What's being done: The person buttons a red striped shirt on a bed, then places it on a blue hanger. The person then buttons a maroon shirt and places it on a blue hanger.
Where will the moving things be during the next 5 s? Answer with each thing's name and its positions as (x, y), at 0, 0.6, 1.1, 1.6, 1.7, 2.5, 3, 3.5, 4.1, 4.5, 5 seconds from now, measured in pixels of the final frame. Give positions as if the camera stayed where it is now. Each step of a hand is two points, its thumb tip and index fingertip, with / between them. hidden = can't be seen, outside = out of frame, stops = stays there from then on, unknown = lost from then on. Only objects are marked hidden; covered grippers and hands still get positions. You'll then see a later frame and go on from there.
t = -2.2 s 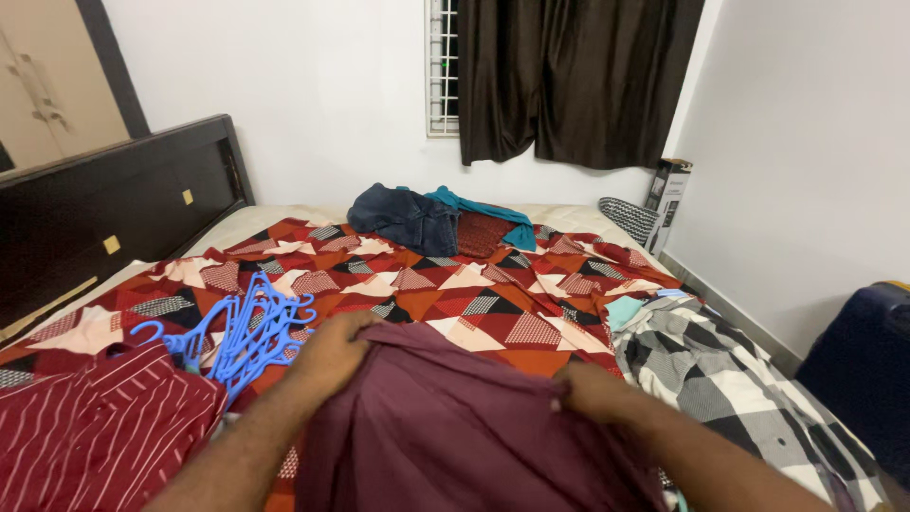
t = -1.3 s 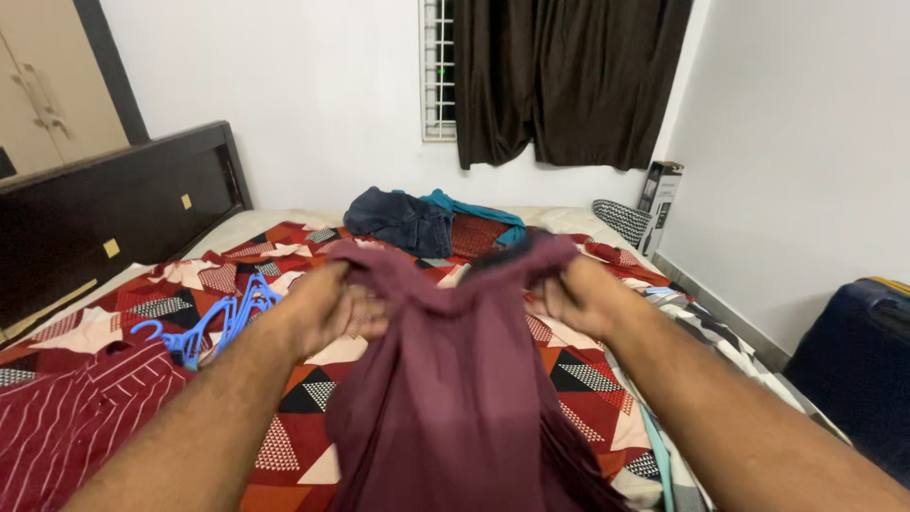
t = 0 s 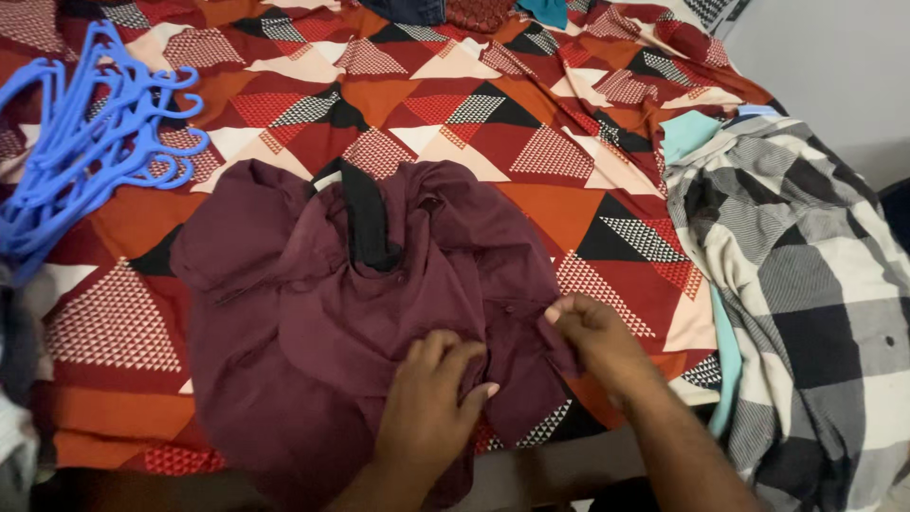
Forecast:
maroon shirt: (367, 327) (366, 312) (373, 308) (368, 303) (371, 306) stops
left hand: (497, 394)/(481, 351) (488, 392)/(463, 335) (477, 387)/(455, 349) (445, 333)/(448, 317) (449, 332)/(447, 314) (460, 364)/(457, 345) (454, 361)/(448, 354) (480, 375)/(462, 368) (456, 350)/(460, 352) (454, 351)/(459, 351) (458, 358)/(462, 353)
right hand: (551, 314)/(548, 321) (635, 279)/(629, 273) (519, 328)/(528, 309) (470, 354)/(474, 335) (488, 332)/(485, 325) (469, 361)/(495, 298) (465, 388)/(468, 338) (485, 350)/(486, 347) (459, 364)/(478, 340) (466, 361)/(480, 345) (471, 364)/(473, 353)

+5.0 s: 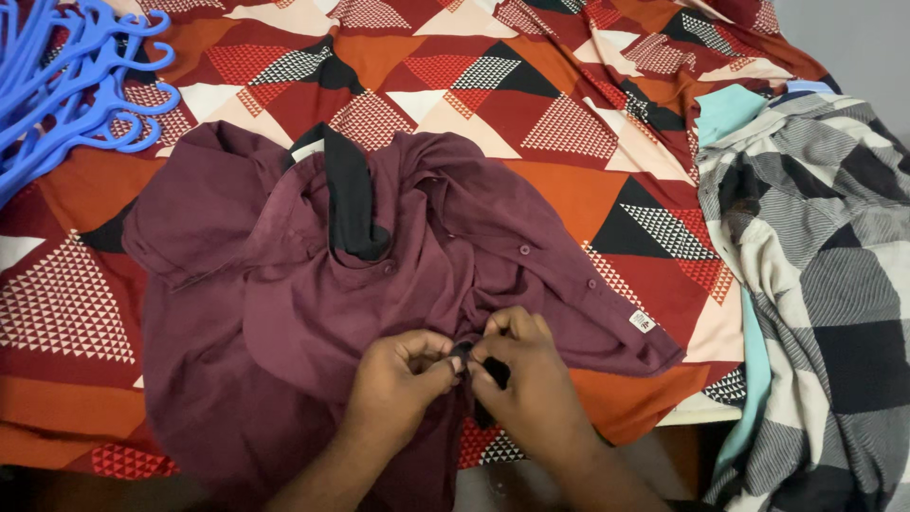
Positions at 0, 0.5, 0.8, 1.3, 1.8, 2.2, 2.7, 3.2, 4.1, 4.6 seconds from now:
maroon shirt: (365, 306) (367, 307) (370, 306) (365, 306) (370, 306) (371, 305) (375, 305) (415, 290) (445, 280) (455, 284)
left hand: (458, 364)/(463, 359) (457, 370)/(462, 369) (454, 367)/(455, 367) (453, 367)/(458, 363) (446, 357)/(451, 351) (436, 330)/(442, 335) (215, 265)/(81, 213) (414, 359)/(422, 285) (361, 294)/(323, 240) (412, 364)/(401, 324)
right hand: (473, 372)/(477, 360) (476, 376)/(481, 375) (470, 369)/(474, 356) (468, 376)/(478, 373) (492, 343)/(496, 350) (497, 382)/(512, 390) (467, 383)/(471, 302) (514, 303)/(529, 263) (528, 339)/(506, 303) (567, 273)/(553, 244)

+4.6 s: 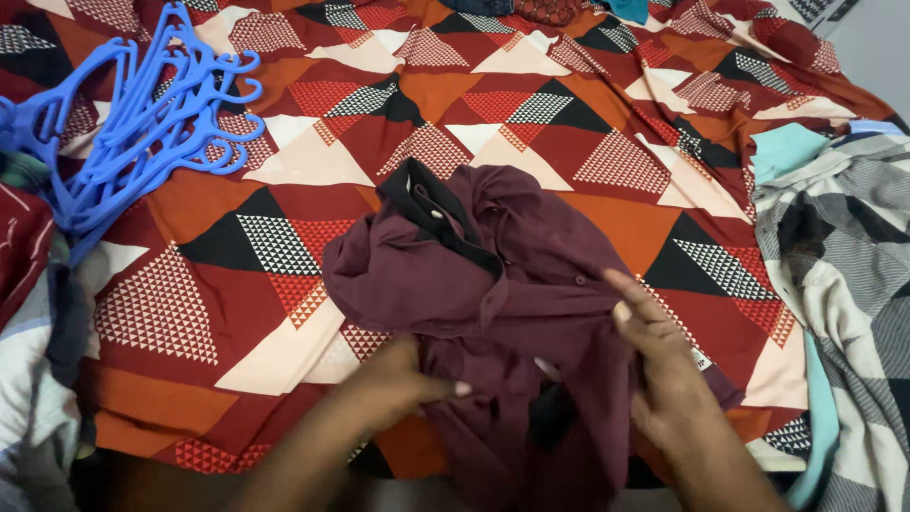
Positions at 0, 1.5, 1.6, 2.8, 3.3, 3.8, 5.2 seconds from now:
maroon shirt: (505, 316) (523, 314) (523, 316) (556, 307) (558, 314) (558, 317) (540, 303)
left hand: (462, 392)/(450, 352) (432, 318)/(394, 281) (437, 316)/(384, 265) (431, 336)/(443, 299) (436, 372)/(441, 343) (420, 281)/(438, 298) (448, 320)/(437, 292)
right hand: (618, 310)/(603, 280) (495, 422)/(489, 415) (491, 437)/(505, 428) (530, 425)/(562, 352) (651, 310)/(636, 300) (672, 298)/(671, 289) (537, 354)/(520, 346)

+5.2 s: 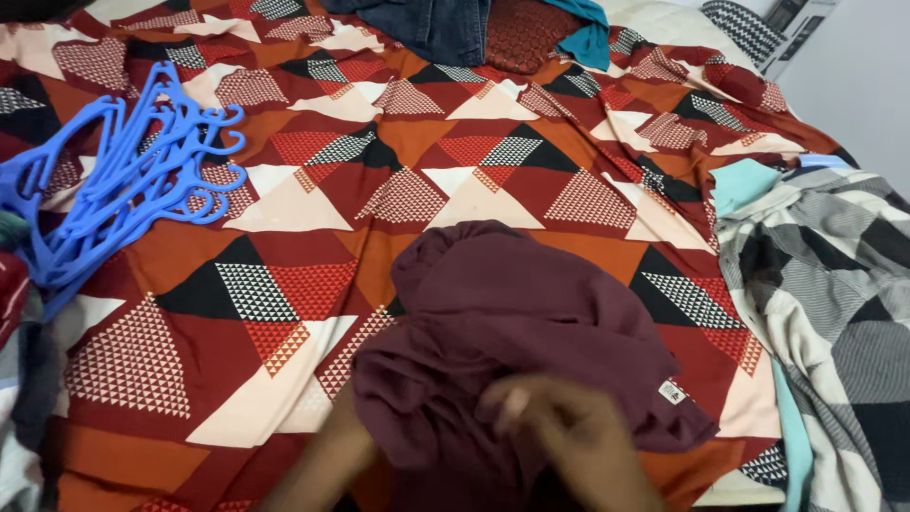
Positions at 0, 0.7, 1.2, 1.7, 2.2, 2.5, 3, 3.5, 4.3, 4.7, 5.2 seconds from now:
maroon shirt: (519, 348) (502, 358) (413, 339) (388, 350) (380, 353) (377, 348) (375, 347) (379, 344) stops
left hand: (432, 368)/(420, 339) (378, 368)/(411, 329) (143, 333)/(151, 308) (97, 343)/(82, 318) (276, 346)/(247, 262) (489, 501)/(500, 429) (429, 395)/(438, 390) (411, 377)/(415, 369) (495, 479)/(475, 447) (487, 451)/(470, 452) (472, 435)/(474, 443)
right hand: (517, 400)/(501, 392) (499, 443)/(470, 391) (601, 387)/(612, 366) (576, 392)/(595, 371) (661, 343)/(647, 348) (655, 344)/(637, 347) (603, 358)/(639, 329) (558, 390)/(557, 389) (499, 429)/(497, 411) (487, 427)/(496, 395) (467, 456)/(486, 421)

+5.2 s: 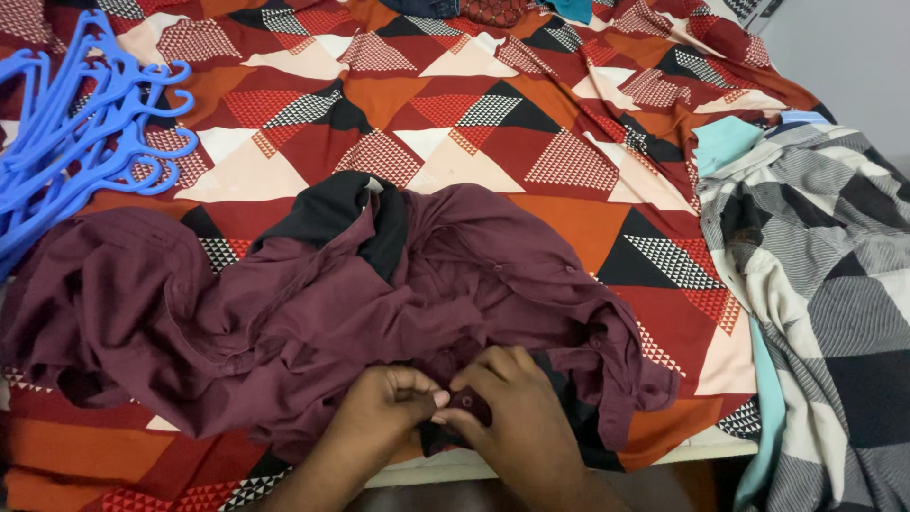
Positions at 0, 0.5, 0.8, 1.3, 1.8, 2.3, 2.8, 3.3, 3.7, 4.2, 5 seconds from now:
maroon shirt: (348, 313) (347, 315) (348, 319) (346, 322) (345, 318) (337, 300) (352, 303) (397, 333) (394, 338) (359, 391) (270, 446)
left hand: (444, 399)/(447, 407) (439, 408)/(444, 410) (440, 397)/(445, 401) (442, 392)/(446, 400) (435, 394)/(427, 383) (400, 391)/(403, 392) (279, 304)/(263, 284) (445, 428)/(444, 406) (424, 437)/(422, 400) (195, 333)/(235, 319) outside
right hand: (437, 421)/(456, 385) (452, 418)/(461, 409) (454, 411)/(460, 408) (460, 411)/(460, 406) (476, 380)/(478, 377) (613, 304)/(607, 304) (557, 338)/(573, 301) (503, 352)/(491, 300) (497, 357)/(480, 321) (403, 504)/(435, 426) (720, 273)/(729, 259)

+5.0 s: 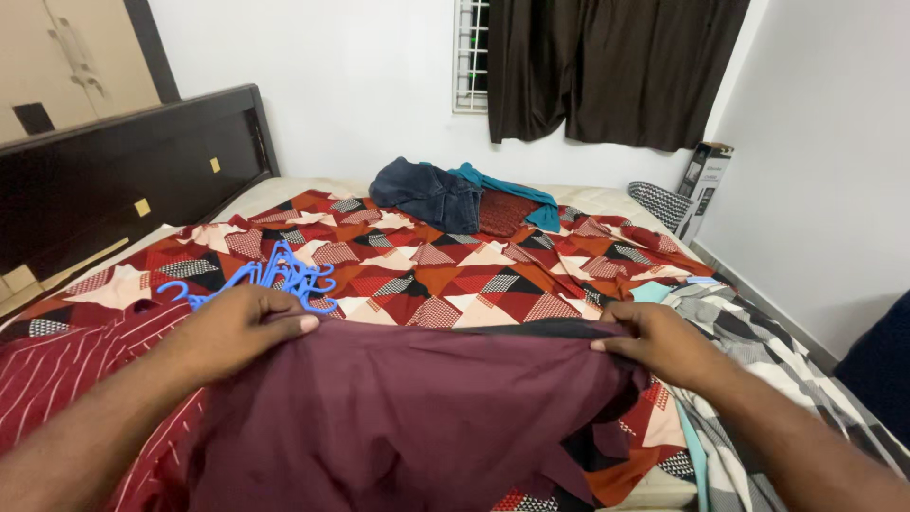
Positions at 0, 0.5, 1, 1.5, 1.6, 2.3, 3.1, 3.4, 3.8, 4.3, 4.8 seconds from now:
maroon shirt: (419, 412) (468, 404) (447, 361) (457, 425) (469, 433) (436, 176) (475, 322) (477, 342) (486, 352) (495, 346) (495, 346)
left hand: (316, 326)/(302, 339) (362, 332)/(361, 329) (233, 230)/(241, 224) (261, 397)/(230, 401) (259, 399)/(231, 398) (296, 86)/(300, 80) (382, 418)/(365, 392) (387, 443)/(362, 417) (341, 439)/(334, 414) (280, 350)/(270, 343) (261, 345)/(248, 340)
right hand: (598, 347)/(605, 343) (612, 267)/(594, 273) (623, 240)/(610, 223) (675, 349)/(692, 359) (684, 374)/(681, 376) (589, 86)/(574, 67) (603, 402)/(588, 391) (621, 389)/(608, 378) (563, 433)/(563, 412) (516, 414)/(520, 380) (487, 388)/(493, 362)

